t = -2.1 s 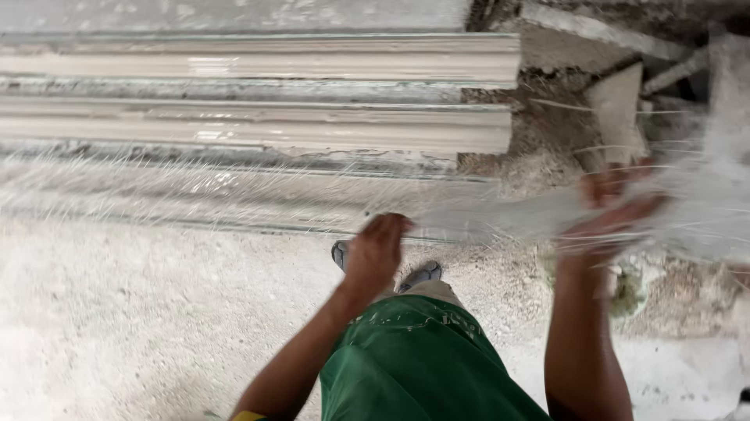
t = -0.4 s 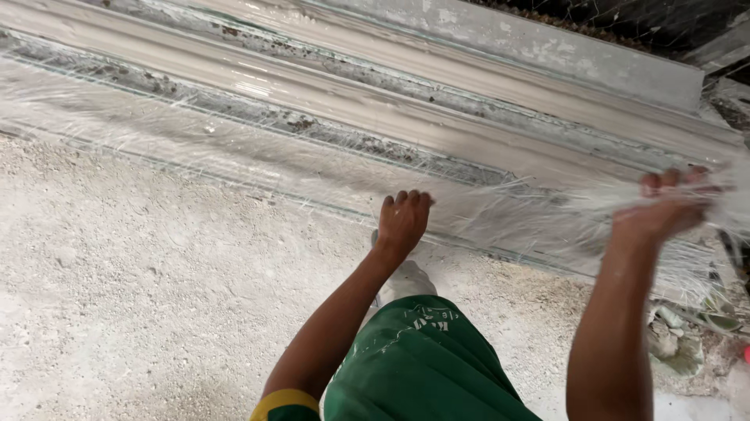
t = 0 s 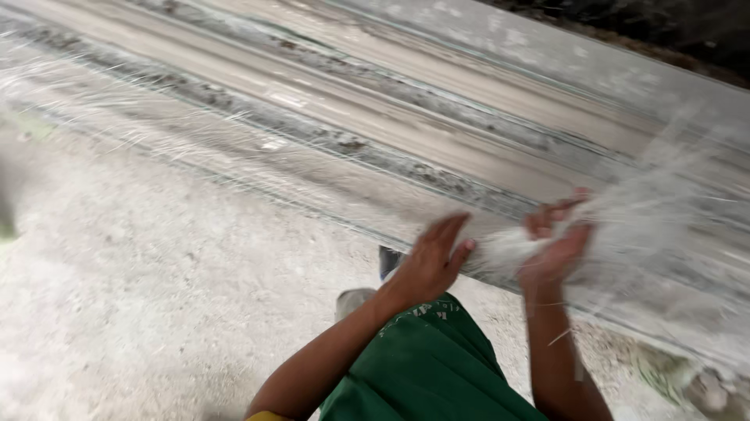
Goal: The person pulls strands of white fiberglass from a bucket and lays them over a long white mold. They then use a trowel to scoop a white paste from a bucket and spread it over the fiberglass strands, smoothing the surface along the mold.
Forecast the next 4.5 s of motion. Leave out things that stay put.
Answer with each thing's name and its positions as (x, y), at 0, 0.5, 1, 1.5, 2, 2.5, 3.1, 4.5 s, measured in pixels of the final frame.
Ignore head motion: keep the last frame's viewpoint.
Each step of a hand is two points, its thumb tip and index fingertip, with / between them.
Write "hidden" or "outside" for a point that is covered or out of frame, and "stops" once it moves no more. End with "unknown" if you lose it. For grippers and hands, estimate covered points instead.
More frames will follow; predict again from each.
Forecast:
bundle of white fiberglass strands: (592, 220) (574, 170) (450, 170) (487, 180) (327, 119) (371, 105) (221, 78) outside
left hand: (463, 242)/(461, 221) (306, 180)/(305, 183) (352, 198)/(356, 182) (249, 163)/(248, 164) (220, 153)/(220, 134) (178, 115)/(178, 113) (146, 116)/(165, 123) outside
right hand: (599, 220)/(582, 198) (606, 160)/(596, 152) (468, 168)/(456, 151) (517, 181)/(512, 160) (331, 122)/(318, 111) (415, 103)/(410, 89) (270, 79)/(260, 59) outside

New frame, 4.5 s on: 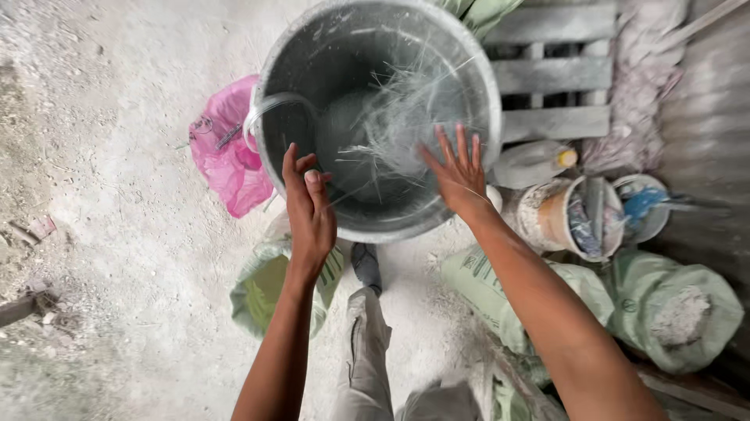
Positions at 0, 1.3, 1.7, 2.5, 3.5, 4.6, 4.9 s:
bundle of white fiberglass strands: (404, 123) (397, 96) (386, 106) (363, 121) (370, 141) (405, 88) outside
left hand: (315, 180)/(297, 153) (369, 125)/(369, 101) (364, 155)/(355, 127) (359, 160)/(353, 129) (375, 157)/(367, 138) (415, 100)/(421, 62) (457, 43)/outside
right hand: (445, 176)/(424, 137) (437, 205)/(432, 197) (429, 198)/(428, 192) (433, 200)/(434, 200) (436, 226)/(434, 222) (395, 135)/(396, 46) (450, 44)/(456, 11)

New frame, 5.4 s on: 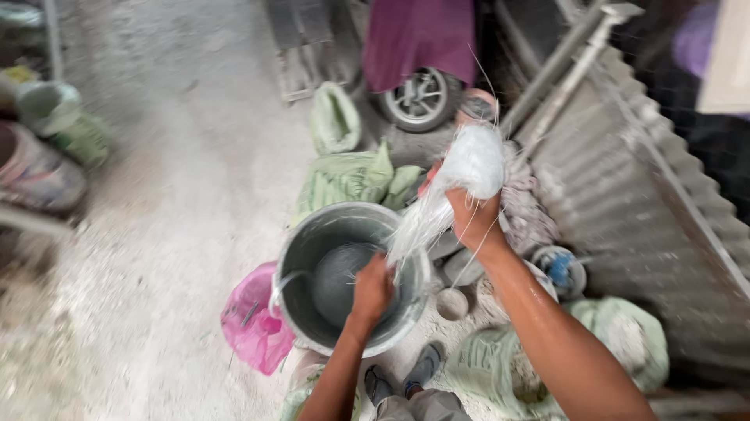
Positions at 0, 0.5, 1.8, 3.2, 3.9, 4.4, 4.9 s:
bundle of white fiberglass strands: (463, 175) (536, 329) outside outside outside outside outside
left hand: (390, 268)/(388, 251) (455, 301)/(446, 278) outside outside outside outside outside
right hand: (442, 184)/(449, 159) (532, 341)/(563, 328) outside outside outside outside outside

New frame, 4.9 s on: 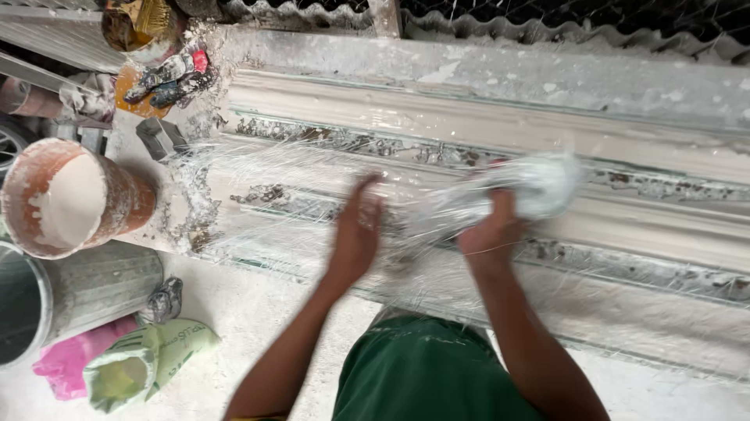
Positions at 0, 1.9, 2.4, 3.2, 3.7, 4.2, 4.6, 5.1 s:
bundle of white fiberglass strands: (510, 189) outside outside outside outside outside outside outside
left hand: (377, 203)/(375, 183) (462, 216)/(460, 216) (516, 245)/(533, 242) (529, 226)/(513, 202) (575, 226)/(559, 202) (601, 248)/(603, 223) (745, 289)/outside outside
right hand: (541, 172)/(537, 162) outside outside outside outside outside outside outside

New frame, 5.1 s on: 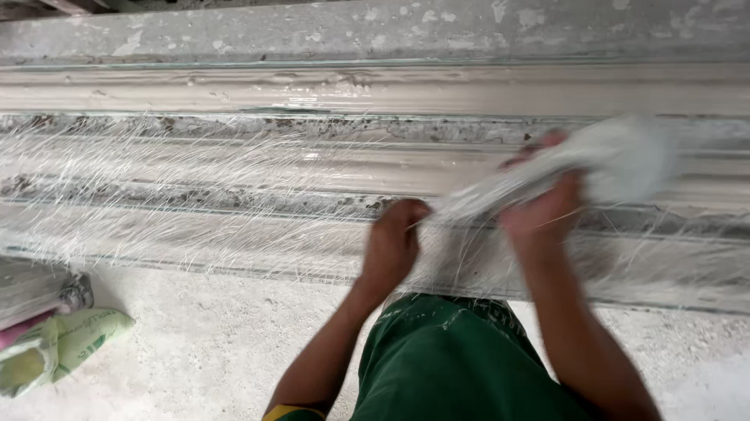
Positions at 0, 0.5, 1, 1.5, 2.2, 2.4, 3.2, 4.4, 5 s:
bundle of white fiberglass strands: (586, 161) (571, 175) (596, 196) (692, 198) outside outside outside outside outside
left hand: (415, 220)/(423, 214) (443, 223)/(450, 220) (476, 234)/(479, 235) (555, 236)/(559, 213) (575, 222)/(578, 224) (504, 191)/(479, 180) (716, 240)/(701, 215) outside (701, 199)/(687, 193)
right hand: (584, 156)/(559, 145) (598, 159)/(577, 149) (596, 187)/(586, 169) (728, 192)/(737, 158) outside outside outside outside outside

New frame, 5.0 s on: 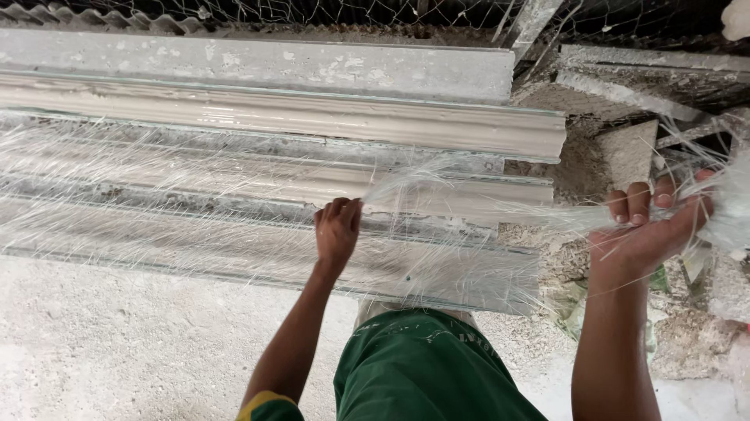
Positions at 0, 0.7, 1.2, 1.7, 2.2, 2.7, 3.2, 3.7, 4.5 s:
bundle of white fiberglass strands: (697, 199) (607, 169) (590, 146) (530, 160) outside outside outside outside outside
left hand: (359, 204)/(357, 200) (277, 197)/(271, 186) (315, 196)/(322, 199) (407, 215)/(410, 205) (489, 202)/(485, 201) (505, 209)/(500, 209) (468, 204)/(462, 202) (427, 201)/(423, 199) (381, 197)/(379, 192)
right hand: (704, 201)/(695, 183) (574, 166)/(562, 181) (597, 139)/(571, 141) (516, 166)/(507, 164) outside outside outside outside (738, 171)/(725, 165)

